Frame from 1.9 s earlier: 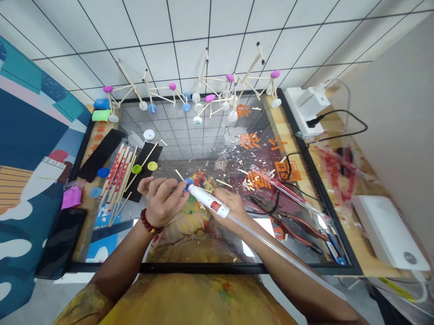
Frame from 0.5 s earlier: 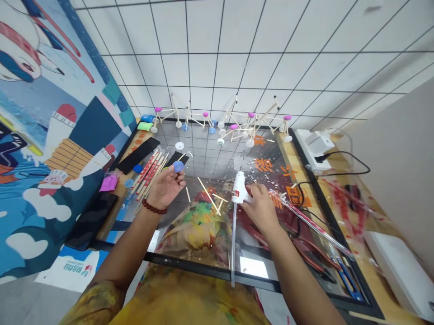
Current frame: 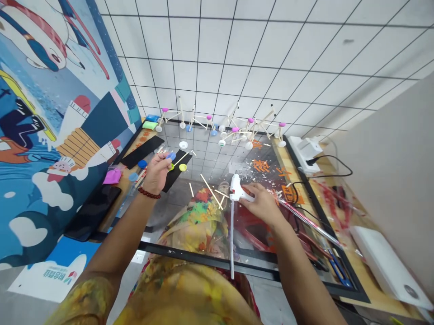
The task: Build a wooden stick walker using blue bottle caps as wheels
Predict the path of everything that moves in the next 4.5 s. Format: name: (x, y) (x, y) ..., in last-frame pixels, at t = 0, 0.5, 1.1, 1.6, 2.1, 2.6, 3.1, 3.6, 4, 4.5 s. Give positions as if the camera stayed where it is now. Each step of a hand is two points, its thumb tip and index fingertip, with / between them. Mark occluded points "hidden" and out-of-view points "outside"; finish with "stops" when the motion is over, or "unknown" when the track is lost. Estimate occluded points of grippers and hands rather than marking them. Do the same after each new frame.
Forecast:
blue bottle cap: (172, 156) (174, 165) (186, 174) (194, 180) (195, 184) stops
short wooden stick: (191, 190) (191, 190) (198, 184) (205, 180) stops
left hand: (171, 159)/(168, 158) (178, 170)/(170, 165) (186, 178)/(183, 174) (194, 183)/(194, 178) (195, 187)/(195, 183) (196, 189)/(195, 186) (197, 190)/(199, 185) (198, 190)/(201, 185) stops
right hand: (241, 197)/(239, 187) (210, 191)/(212, 188) (195, 181)/(196, 180) (212, 186)/(208, 185) (207, 187)/(203, 186) (204, 191)/(199, 189) (204, 189)/(200, 188) stops

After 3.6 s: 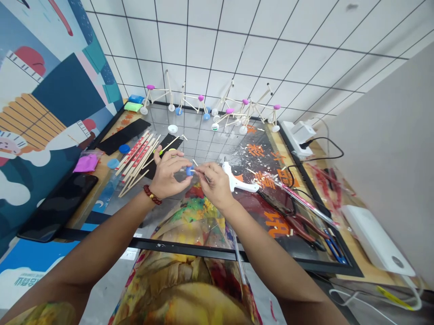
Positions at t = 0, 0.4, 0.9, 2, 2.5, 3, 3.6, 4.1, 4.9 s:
blue bottle cap: (189, 171) (189, 169) (190, 169) (187, 162) (186, 155) (200, 167) (191, 181) (192, 182) (190, 179)
light blue bottle cap: (113, 163) (113, 163) (113, 163) (113, 163) (113, 163) (113, 163) (113, 163) (113, 163) (129, 162)
short wooden stick: (194, 171) (195, 169) (195, 169) (190, 158) (186, 155) (197, 162) (185, 181) stops
left hand: (190, 175)/(193, 169) (189, 174)/(190, 166) (189, 174)/(191, 166) (189, 166)/(184, 161) (180, 155)/(186, 160) (196, 168)/(199, 167) (109, 144)/(107, 140) (117, 152)/(116, 142) (138, 168)/(134, 157)
right hand: (199, 172)/(193, 170) (199, 172)/(194, 169) (198, 172)/(194, 171) (201, 170)/(201, 163) (188, 177)/(201, 160) (198, 173)/(201, 161) (192, 185)/(191, 177) stops

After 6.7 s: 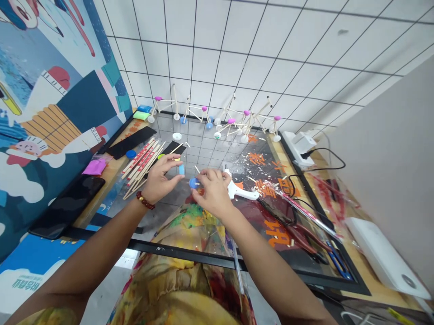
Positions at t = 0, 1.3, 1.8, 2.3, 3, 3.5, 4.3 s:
white hot glue gun: (235, 189) (241, 168) (226, 175) (222, 181) (219, 182) stops
light blue bottle cap: (181, 170) (183, 165) (196, 161) (196, 164) stops
short wooden stick: (188, 180) (193, 187) stops
left hand: (182, 174)/(184, 163) (185, 170)/(184, 159) (197, 167)/(197, 156) (197, 172)/(197, 160) (198, 175)/(199, 162) stops
right hand: (193, 188)/(194, 179) (234, 173)/(238, 171) (220, 180)/(225, 186) (214, 187)/(222, 193) (211, 187)/(217, 191) (210, 188)/(219, 193) (206, 190)/(218, 193)

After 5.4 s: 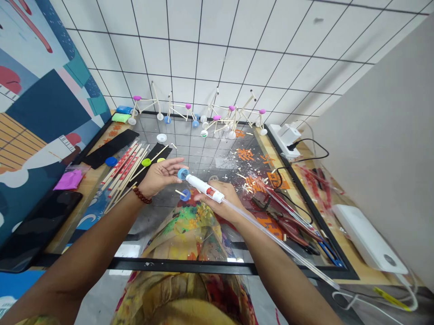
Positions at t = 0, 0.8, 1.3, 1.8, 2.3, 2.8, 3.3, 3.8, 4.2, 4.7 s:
white hot glue gun: (205, 189) (205, 189) (204, 187) (209, 186) (206, 187) (205, 189) (206, 189) (206, 190) (205, 188) (216, 182)
light blue bottle cap: (182, 174) (183, 174) (182, 172) (179, 167) (182, 171) (183, 172) (183, 172) (183, 173) (182, 171) (176, 162)
left hand: (183, 183)/(184, 160) (184, 184)/(184, 160) (184, 181)/(182, 160) (179, 171)/(181, 161) (180, 173)/(186, 165) (181, 176)/(186, 169) (181, 176)/(187, 170) (181, 177)/(187, 171) (180, 173)/(185, 167) (177, 167)/(176, 157)
right hand: (193, 197)/(208, 199) (193, 198)/(207, 199) (194, 196)/(209, 198) (197, 194)/(214, 198) (195, 196)/(210, 199) (194, 198)/(211, 200) (193, 197)/(212, 201) (193, 198)/(212, 201) (193, 196)/(211, 200) (202, 187)/(214, 195)

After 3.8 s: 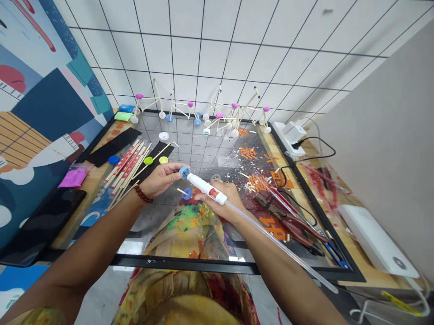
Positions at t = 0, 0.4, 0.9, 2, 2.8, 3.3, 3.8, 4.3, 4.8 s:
white hot glue gun: (207, 189) (207, 186) (218, 181) (208, 186) stops
light blue bottle cap: (184, 172) (184, 169) (178, 161) (183, 169) (184, 171) stops
left hand: (182, 175)/(189, 169) (181, 171)/(187, 166) (179, 166)/(178, 156) (186, 175)/(185, 169) (184, 173)/(186, 171) (183, 174)/(188, 172) stops
right hand: (195, 196)/(214, 200) (195, 195)/(213, 198) (204, 186)/(216, 194) (195, 193)/(210, 199) stops

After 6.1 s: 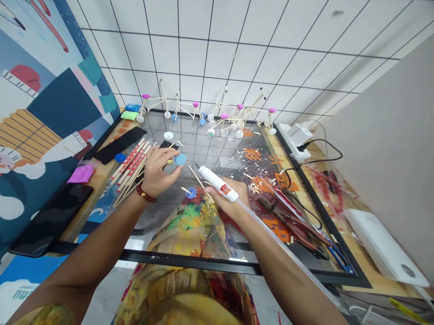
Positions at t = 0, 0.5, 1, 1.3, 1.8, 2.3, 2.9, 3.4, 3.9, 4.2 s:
white hot glue gun: (218, 183) (212, 188) (212, 188) (211, 189) (212, 187) (222, 182) (217, 189) (213, 188) (233, 169) (236, 171)
light blue bottle cap: (180, 160) (188, 167) (190, 170) (189, 169) (188, 168) (185, 162) (185, 160) (192, 166) (163, 144) (165, 146)
left hand: (182, 165)/(181, 156) (186, 171)/(190, 163) (185, 174)/(195, 164) (185, 174)/(196, 163) (185, 173)/(195, 156) (184, 168)/(182, 146) (183, 158)/(180, 160) (189, 165)/(186, 166) (165, 148)/(153, 144) (167, 150)/(152, 143)
right hand: (205, 188)/(222, 198) (200, 194)/(216, 199) (199, 194)/(216, 199) (199, 193)/(214, 198) (201, 193)/(216, 199) (209, 185)/(226, 197) (202, 193)/(214, 196) (200, 191)/(214, 197) (229, 177)/(234, 174) (241, 183)/(238, 175)

